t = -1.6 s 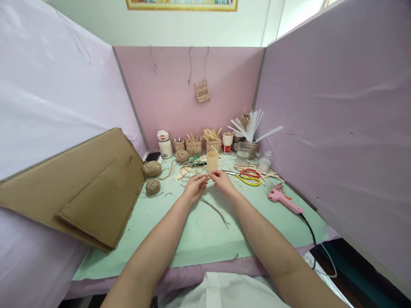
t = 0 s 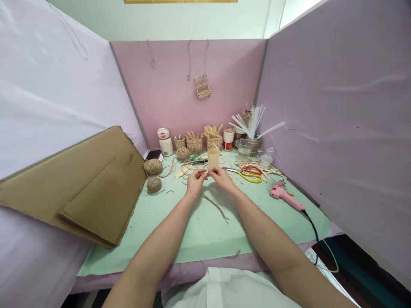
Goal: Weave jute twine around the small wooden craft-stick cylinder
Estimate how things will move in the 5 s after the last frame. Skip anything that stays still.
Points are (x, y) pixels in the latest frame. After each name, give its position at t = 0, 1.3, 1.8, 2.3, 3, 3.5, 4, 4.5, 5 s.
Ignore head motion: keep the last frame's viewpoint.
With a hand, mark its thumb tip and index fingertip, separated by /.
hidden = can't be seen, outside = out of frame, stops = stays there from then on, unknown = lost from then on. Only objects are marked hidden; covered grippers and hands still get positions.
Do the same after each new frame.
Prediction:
left hand: (208, 173)/(206, 170) (207, 175)/(208, 175) (206, 174)/(207, 175) (209, 174)/(208, 174) (206, 173)/(205, 174) (210, 175)/(209, 175) (212, 178)/(212, 180) (218, 179)/(216, 182) (208, 173)/(208, 172)
right hand: (210, 171)/(209, 173) (209, 173)/(207, 175) (210, 174)/(208, 175) (210, 172)/(209, 174) (208, 173)/(206, 174) (209, 170)/(208, 173) (214, 170)/(215, 174) (219, 166)/(220, 170) (216, 162)/(216, 172)

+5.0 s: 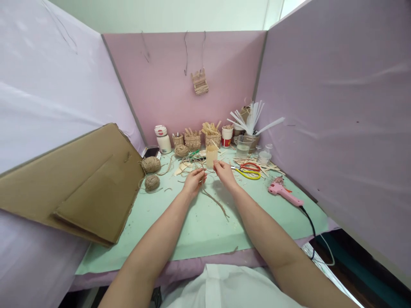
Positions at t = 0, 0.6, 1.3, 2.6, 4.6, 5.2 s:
short length of jute twine: (204, 188) (205, 192) (211, 158) (213, 161) (214, 149) (215, 150)
left hand: (206, 170)/(206, 169) (210, 171)/(208, 170) (194, 161)/(190, 164) (208, 160)/(208, 159) (208, 151)/(208, 147) (203, 150)/(204, 151)
right hand: (214, 160)/(214, 169) (209, 166)/(210, 170) (233, 151)/(232, 154) (215, 160)/(215, 160) (226, 147)/(225, 147) (227, 148)/(226, 149)

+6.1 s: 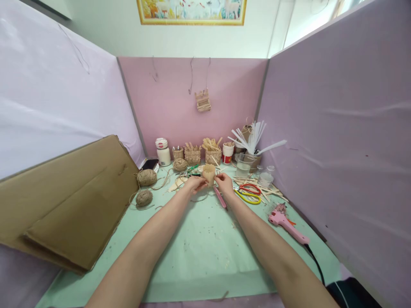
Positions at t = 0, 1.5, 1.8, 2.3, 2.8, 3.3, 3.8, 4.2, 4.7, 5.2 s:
short length of jute twine: (211, 180) (211, 182) (211, 181) (211, 182) (211, 181) (211, 180) (213, 164) (195, 201) (190, 217) (189, 207)
left hand: (208, 180)/(207, 180) (209, 176)/(204, 179) (209, 175)/(204, 179) (209, 175)/(205, 179) (209, 175)/(205, 179) (208, 176)/(204, 178) (200, 158)/(196, 155) (191, 203)/(193, 200) (203, 197)/(202, 197) (196, 197)/(199, 201)
right hand: (215, 177)/(216, 178) (214, 177)/(212, 178) (214, 177)/(211, 179) (213, 178)/(211, 179) (212, 179)/(211, 178) (216, 177)/(214, 177) (226, 168)/(225, 168) (209, 185)/(210, 184) (200, 197)/(202, 196) (200, 198)/(200, 199)

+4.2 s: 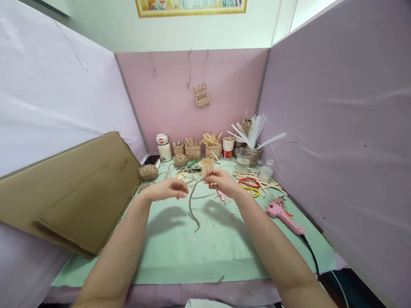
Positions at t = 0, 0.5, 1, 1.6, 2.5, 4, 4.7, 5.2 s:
short length of jute twine: (192, 193) (189, 209) (188, 200) (180, 192) (190, 201) (194, 200) (191, 191) (198, 189)
left hand: (188, 195)/(190, 193) (202, 190)/(201, 190) (195, 191)/(198, 194) (185, 179)/(186, 181) (199, 186)/(200, 183) (196, 185)/(194, 183) (192, 182)/(190, 180) (201, 191)/(199, 180)
right hand: (206, 179)/(207, 178) (198, 190)/(201, 189) (199, 191)/(199, 192) (199, 191)/(199, 196) (201, 186)/(199, 183) (202, 186)/(201, 188) (205, 182)/(205, 178) (201, 187)/(200, 188)

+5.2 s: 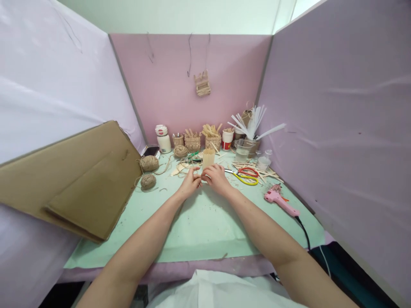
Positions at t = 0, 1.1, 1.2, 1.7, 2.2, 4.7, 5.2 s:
short length of jute twine: (200, 178) (209, 148) (209, 148) (208, 159) (211, 167) stops
right hand: (203, 176)/(202, 177) (228, 149)/(227, 150) (227, 150)/(226, 151) (222, 161)/(222, 162) (213, 166)/(212, 166) unknown

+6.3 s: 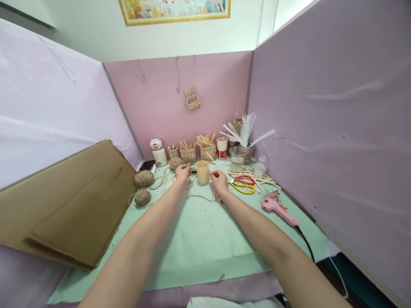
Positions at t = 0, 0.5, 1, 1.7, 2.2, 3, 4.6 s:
short length of jute twine: (201, 170) (212, 167) (190, 201) (184, 200) (183, 201) (177, 195) (181, 193)
yellow-and-red-handled scissors: (240, 184) (240, 184) (240, 184) (240, 184) (238, 184) (201, 192) (216, 179)
left hand: (193, 166)/(191, 166) (181, 162)/(180, 160) (192, 191)/(193, 187) (188, 190)/(186, 191) (185, 188)/(183, 189) (175, 183)/(174, 184) (180, 185)/(179, 186)
right hand: (212, 174)/(211, 175) (215, 164)/(214, 165) (192, 189)/(193, 191) (196, 189)/(197, 185) (245, 188)/(244, 184) (190, 193)/(195, 195) (214, 177)/(218, 177)

